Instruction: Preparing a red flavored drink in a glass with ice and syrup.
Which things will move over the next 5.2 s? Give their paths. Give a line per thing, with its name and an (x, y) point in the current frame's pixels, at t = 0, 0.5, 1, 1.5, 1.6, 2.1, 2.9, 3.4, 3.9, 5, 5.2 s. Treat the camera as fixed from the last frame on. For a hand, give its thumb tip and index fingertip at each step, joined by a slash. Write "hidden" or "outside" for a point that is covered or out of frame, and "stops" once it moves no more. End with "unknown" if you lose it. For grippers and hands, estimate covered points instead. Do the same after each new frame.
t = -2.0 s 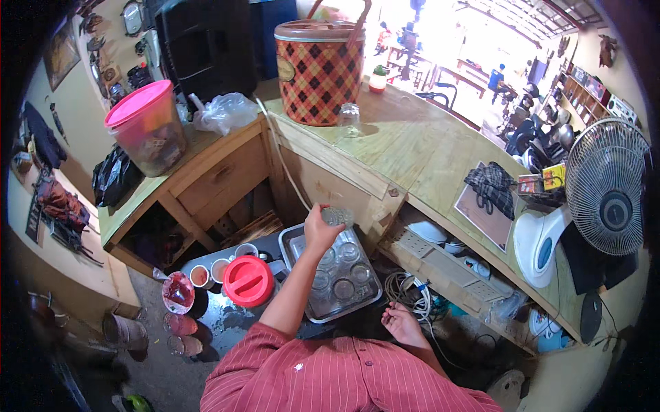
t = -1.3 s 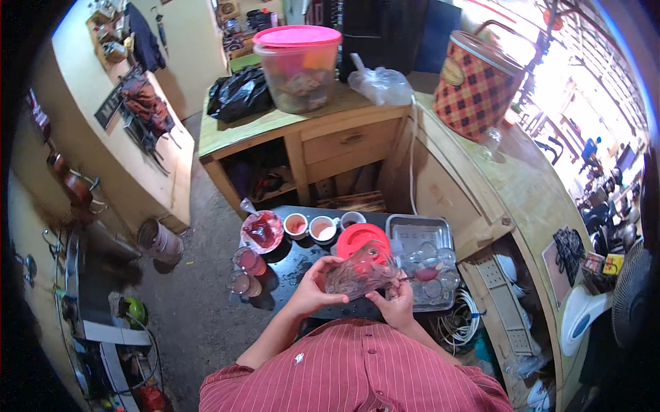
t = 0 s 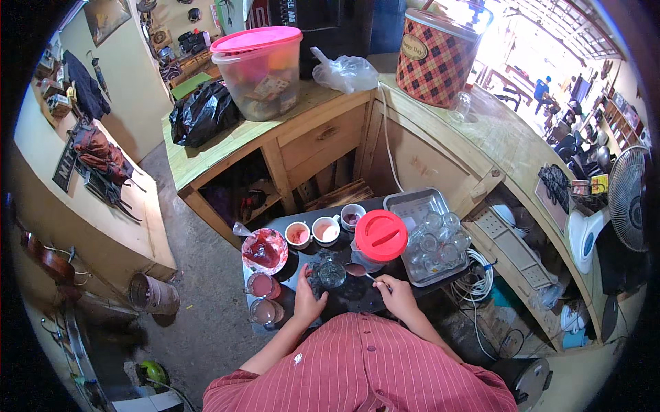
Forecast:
metal spoon: (366, 275) (327, 250) (299, 238) (314, 246) (320, 250) (352, 268) (338, 269) (337, 273) (338, 271) (344, 279) (343, 280)
plastic pouch of red syrup: (263, 251) (263, 251) (263, 251) (266, 252) (267, 251) (264, 244) (278, 273) (303, 281) (306, 280) (303, 284) (307, 285)
left hand: (326, 292)/(306, 266) (296, 295)/(288, 286) (267, 293)/(259, 289) (262, 252)/(253, 245) (265, 256)/(255, 247) (263, 249)/(255, 241) (279, 260)/(273, 249) (310, 277)/(304, 265) (312, 274)/(305, 262) (309, 276)/(301, 267) (315, 280)/(308, 270)
right hand: (378, 283)/(377, 284) (339, 256)/(339, 252) (313, 237)/(314, 238) (337, 252)/(332, 254) (345, 258)/(338, 259) (371, 285)/(360, 282) (352, 290)/(345, 291) (350, 283)/(348, 295) (351, 282)/(348, 295) (356, 287)/(353, 300) (355, 288)/(352, 301)

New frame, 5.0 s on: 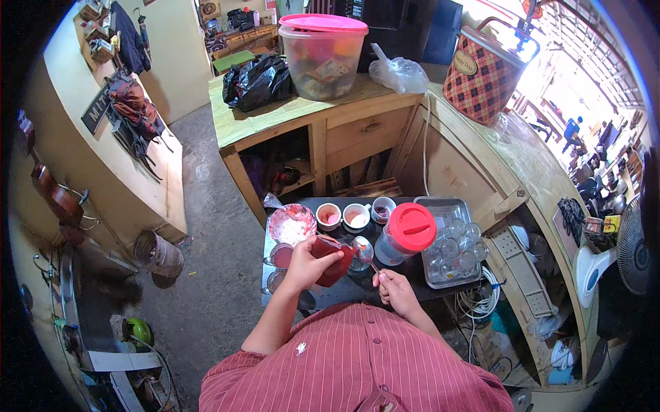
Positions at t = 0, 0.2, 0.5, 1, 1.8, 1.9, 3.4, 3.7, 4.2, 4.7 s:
metal spoon: (371, 263) (370, 264) (371, 264) (374, 263) (369, 270) (368, 270) (379, 270) (383, 269) (380, 266) (385, 263)
plastic pouch of red syrup: (332, 260) (335, 262) (329, 260) (334, 262) (331, 262) (331, 262) (299, 209) (298, 224) (291, 224) (291, 224)
left hand: (339, 253)/(333, 243) (344, 258)/(339, 248) (337, 254)/(330, 247) (344, 256)/(337, 249) (339, 252)/(332, 247) (339, 253)/(332, 248) (302, 200)/(298, 195) (293, 214)/(294, 205) (359, 277)/(347, 247) (368, 267)/(353, 237)
right hand: (381, 273)/(375, 285) (380, 274)/(374, 286) (381, 274)/(376, 287) (383, 273)/(378, 286) (379, 279)/(377, 291) (379, 279)/(377, 291) (388, 284)/(385, 287) (390, 286)/(389, 283) (395, 273)/(393, 271) (398, 257)/(402, 254)

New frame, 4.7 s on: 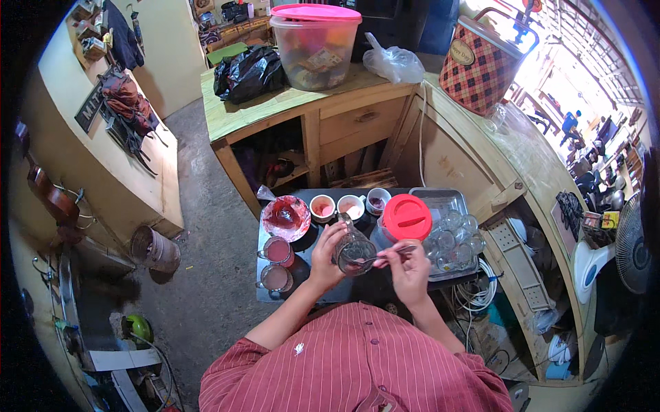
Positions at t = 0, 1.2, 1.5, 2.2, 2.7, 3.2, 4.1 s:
clear glass mug: (354, 252) (398, 248) (453, 225) (507, 229) (521, 237) (530, 234) (517, 256)
metal spoon: (378, 256) (404, 236) (439, 225) (491, 230) (489, 235) (494, 243) (498, 222)
left hand: (362, 260)/(346, 230) (381, 252)/(368, 214) (409, 242)/(400, 203) (448, 246)/(440, 207) (455, 248)/(446, 211) (450, 242)/(454, 208) (466, 275)/(454, 220)
right hand: (392, 251)/(396, 247) (438, 223)/(446, 220) (465, 218)/(472, 219) (492, 239)/(505, 241) (497, 239)/(508, 239) (497, 236)/(503, 238) (502, 225)/(508, 219)

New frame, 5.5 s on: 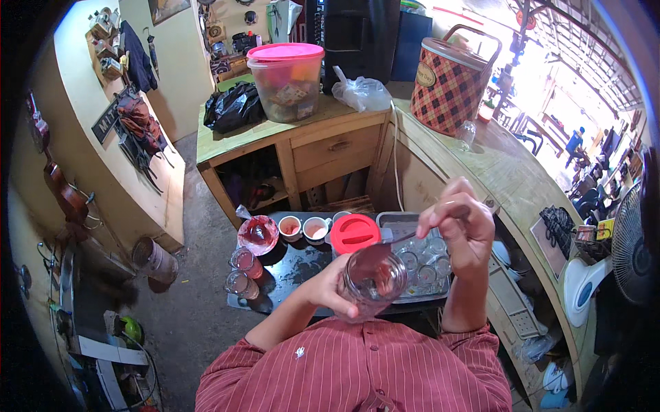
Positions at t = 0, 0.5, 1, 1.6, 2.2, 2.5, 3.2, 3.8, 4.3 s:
clear glass mug: (371, 281) (368, 264) (366, 244) (362, 254) (357, 251) (355, 251) (359, 283) (364, 278) (364, 269)
metal spoon: (402, 240) (413, 260) (401, 255) (413, 274) (400, 239) (398, 227) (379, 249) (384, 231) (383, 239)
left hand: (355, 317)/(387, 265) (374, 296)/(366, 240) (374, 267)/(358, 221) (361, 265)/(350, 227) (372, 273)/(343, 224) (369, 287)/(353, 225) (329, 259)/(387, 257) (347, 258)/(386, 248) (365, 288)/(374, 239)
right hand: (417, 237)/(409, 233) (411, 273)/(415, 268) (422, 242)/(412, 248) (422, 279)/(416, 270) (410, 252)/(410, 246) (406, 238)/(408, 233) (375, 222)/(363, 217) (385, 194)/(374, 203) (395, 224)/(388, 225)

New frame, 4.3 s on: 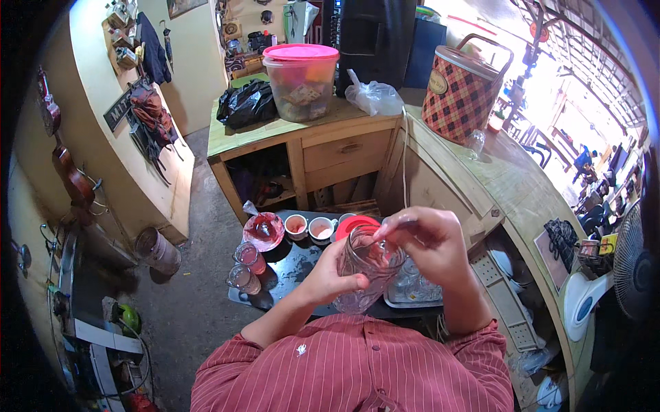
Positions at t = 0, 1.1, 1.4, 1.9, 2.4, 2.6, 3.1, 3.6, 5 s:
clear glass mug: (367, 268) (380, 275) (377, 268) (377, 259) (375, 264) (368, 260) (366, 288) (355, 306) (355, 290)
metal spoon: (388, 237) (414, 290) (407, 289) (398, 289) (408, 283) (414, 262) (387, 264) (357, 276) (373, 254)
left hand: (367, 286)/(379, 239) (388, 298)/(373, 245) (390, 284)/(369, 239) (386, 269)/(364, 233) (383, 275)/(365, 235) (383, 286)/(360, 233) (347, 316)/(384, 264) (303, 296)/(381, 283) (356, 268)/(374, 266)
right hand: (400, 223)/(393, 223) (409, 295)/(419, 284) (422, 289)/(422, 288) (410, 286)/(405, 286) (426, 282)/(420, 281) (421, 271)/(424, 272) (407, 258)/(407, 251) (373, 263)/(365, 255) (380, 240)/(361, 229)

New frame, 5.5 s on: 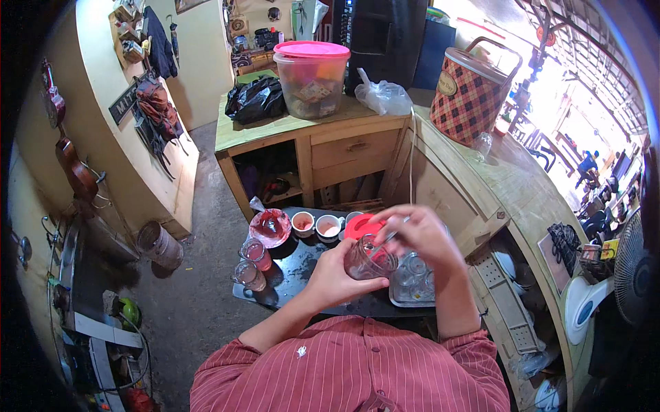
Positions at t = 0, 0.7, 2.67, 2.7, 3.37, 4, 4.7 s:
clear glass mug: (369, 260) (335, 275) (306, 262) stops
metal spoon: (382, 244) (354, 269) (361, 281) (361, 281) (333, 254) (315, 259) (311, 260)
plastic pouch of red syrup: (269, 226) (269, 226) (270, 217) (268, 214) (257, 258) (271, 253) (271, 253)
left hand: (384, 282)/(369, 246) (341, 292)/(327, 261) (265, 217)/(263, 213) (262, 214)/(260, 210) (266, 246)/(266, 236) (284, 262)/(276, 250) (280, 260)/(272, 251)
right hand: (391, 215)/(374, 217) (375, 256)/(367, 254) (383, 274)/(380, 272) (382, 274)/(380, 271) (358, 257)/(349, 254) (350, 257)/(340, 255) (349, 258)/(338, 256)

